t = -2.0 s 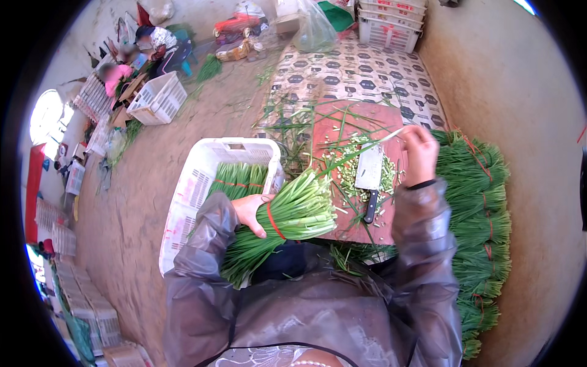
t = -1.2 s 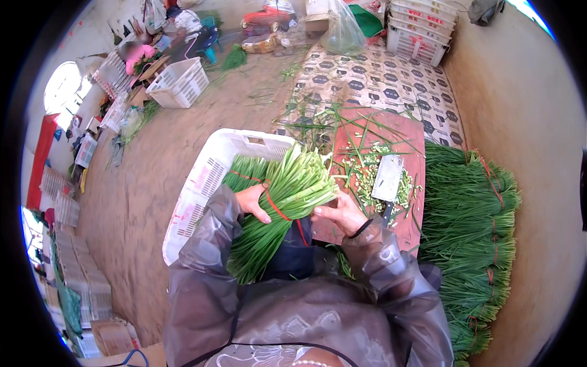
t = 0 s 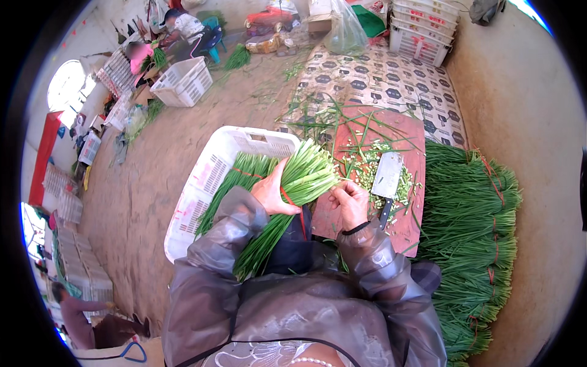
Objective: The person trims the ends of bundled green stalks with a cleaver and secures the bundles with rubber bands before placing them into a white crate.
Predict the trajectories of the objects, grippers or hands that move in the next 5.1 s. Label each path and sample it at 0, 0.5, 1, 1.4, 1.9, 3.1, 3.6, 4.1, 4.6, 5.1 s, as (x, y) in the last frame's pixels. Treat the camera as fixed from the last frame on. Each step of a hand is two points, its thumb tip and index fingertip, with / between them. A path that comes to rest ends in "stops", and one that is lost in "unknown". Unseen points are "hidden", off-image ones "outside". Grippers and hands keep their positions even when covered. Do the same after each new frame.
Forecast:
tied bundle of green chives: (293, 191) (289, 190) (289, 188) (289, 188) (287, 189) (288, 187) (290, 189) (292, 190) (332, 163) (341, 176)
black-handled cleaver: (387, 182) (387, 182) (387, 182) (387, 182) (387, 182) (387, 182) (387, 182) (387, 182) (395, 180) (402, 188)
left hand: (298, 211)/(287, 158) (295, 210)/(286, 161) (298, 206)/(289, 161) (295, 205)/(286, 161) (295, 205)/(286, 162) (288, 208)/(283, 165) (290, 210)/(286, 166) (292, 209)/(291, 165) (328, 182)/(347, 145) (348, 194)/(355, 161)
right hand: (333, 187)/(333, 192) (440, 150)/(440, 153) (411, 131)/(413, 110) (344, 181)/(343, 179) (446, 104)/(442, 106) (334, 179)/(331, 172) (397, 110)/(396, 116) (373, 137)/(378, 131) (386, 208)/(396, 202) (385, 225)/(390, 222)

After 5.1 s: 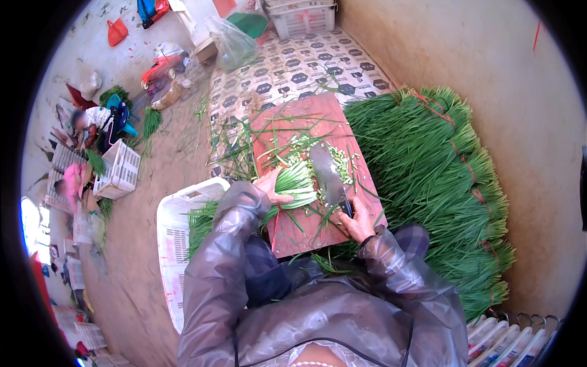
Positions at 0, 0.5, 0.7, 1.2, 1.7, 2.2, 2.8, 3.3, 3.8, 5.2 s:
tied bundle of green chives: (275, 191) (275, 192) (275, 192) (268, 197) (269, 198) (267, 199) (264, 202) (257, 203) (260, 204) (261, 185)
black-handled cleaver: (328, 178) (334, 175) (329, 171) (315, 174) (313, 171) (305, 168) (293, 159) (289, 158) (297, 168) (268, 208)
left hand: (290, 204)/(282, 169) (297, 190)/(288, 165) (297, 188)/(286, 165) (300, 208)/(288, 170) (298, 203)/(289, 171) (298, 199)/(289, 172) (300, 198)/(291, 175) (300, 199)/(293, 178) (300, 202)/(293, 178) (266, 204)/(255, 175)
right hand: (339, 214)/(344, 208) (339, 209)/(345, 200) (337, 209)/(341, 199) (327, 216)/(330, 205) (324, 214)/(330, 207) (320, 207)/(328, 205) (311, 185)/(316, 184) (305, 183)/(310, 180) (312, 193)/(316, 191) (291, 193)/(293, 190)

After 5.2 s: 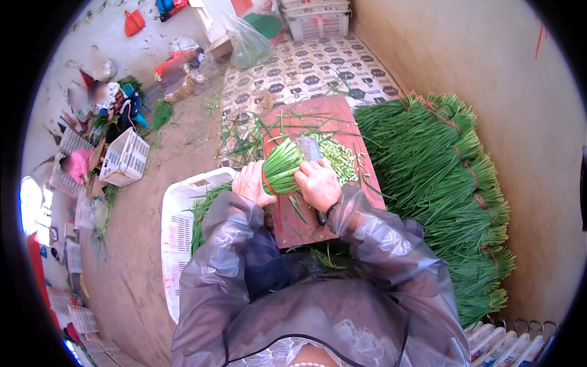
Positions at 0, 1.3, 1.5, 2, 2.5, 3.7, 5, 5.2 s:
tied bundle of green chives: (271, 174) (245, 250) (245, 248) (249, 245) (257, 243) (267, 238) (276, 244) (281, 245)
left hand: (274, 194)/(265, 165) (228, 260)/(256, 228) (228, 259)/(256, 225) (234, 256)/(260, 218) (244, 251)/(267, 219) (249, 249)/(275, 221) (283, 266)/(262, 226) (288, 266)/(268, 228)
right hand: (299, 183)/(301, 180) (264, 186)/(266, 186) (257, 222)/(257, 216) (249, 234)/(248, 226) (263, 221)/(267, 215) (298, 207)/(299, 194) (301, 201)/(302, 192) (295, 193)/(301, 187)

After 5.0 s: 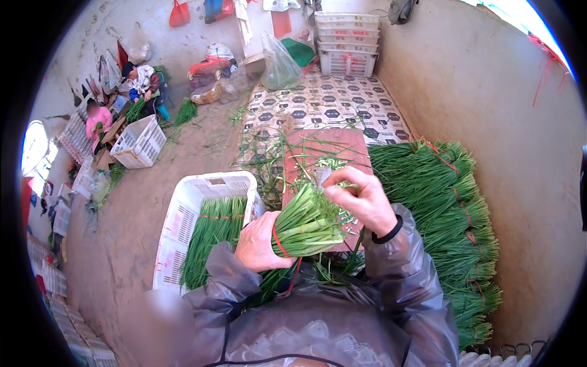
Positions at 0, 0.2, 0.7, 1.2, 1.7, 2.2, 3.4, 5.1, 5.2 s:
tied bundle of green chives: (293, 234) (297, 237) (296, 235) (296, 234) (294, 232) (292, 230) (322, 174) (327, 208) (326, 207)
left hand: (295, 256)/(285, 216) (299, 257)/(290, 218) (298, 255)/(287, 218) (302, 252)/(289, 216) (299, 249)/(286, 215) (295, 247)/(282, 213) (321, 226)/(298, 169) (329, 225)/(325, 191) (329, 224)/(325, 192)
right hand: (330, 192)/(330, 188) (325, 187)/(328, 185) (352, 165)/(354, 175) (317, 221)/(326, 211) (371, 173)/(376, 175) (374, 196)/(379, 191) (340, 172)/(338, 147) (492, 60)/(480, 58) (468, 62)/(455, 58)

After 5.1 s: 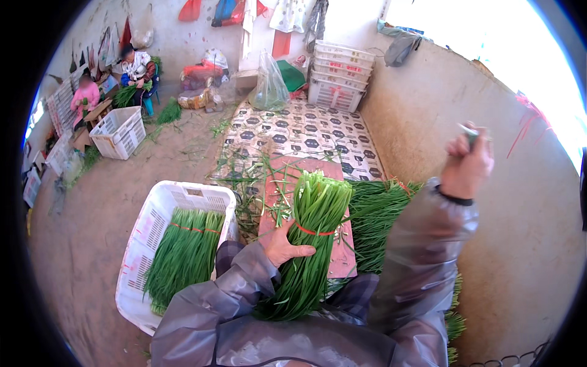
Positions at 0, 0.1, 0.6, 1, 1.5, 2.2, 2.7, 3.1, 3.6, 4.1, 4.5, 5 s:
tied bundle of green chives: (312, 237) (310, 236) (308, 237) (309, 238) (310, 237) (286, 221) (269, 226) (269, 230) (269, 231) (266, 226) stops
left hand: (314, 252)/(310, 221) (313, 251)/(309, 221) (307, 248)/(300, 219) (309, 250)/(307, 221) (311, 244)/(302, 218) (266, 200)/(272, 192) (247, 204)/(250, 202) (251, 209)/(255, 205) (240, 208)/(250, 208) (234, 205)/(246, 205) stops
right hand: (480, 128)/(471, 126) (463, 132)/(453, 126) (390, 182)/(392, 192) (370, 168)/(368, 176) (359, 167)/(368, 176) (314, 240)/(312, 217) (337, 252)/(338, 225) (290, 226)/(290, 217) (321, 267)/(321, 265) (306, 251)/(307, 229) (315, 249)/(314, 242) (291, 247)/(294, 248)

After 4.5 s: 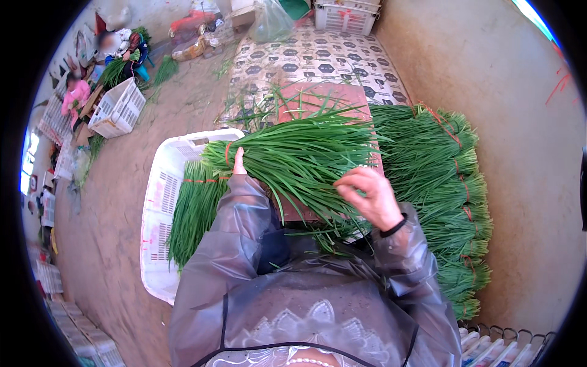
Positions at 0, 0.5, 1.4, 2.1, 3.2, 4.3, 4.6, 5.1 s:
left hand: (240, 147)/(256, 144) (241, 147)/(255, 143) (244, 146)/(258, 144) (248, 147)/(263, 145) (252, 146)/(267, 145) stops
right hand: (344, 191)/(342, 182) (315, 187)/(319, 188) (303, 192)/(306, 184) (300, 194)/(297, 192) (292, 193)/(294, 198) (299, 201)/(297, 199) (293, 194)/(297, 192) (292, 185)/(294, 183)

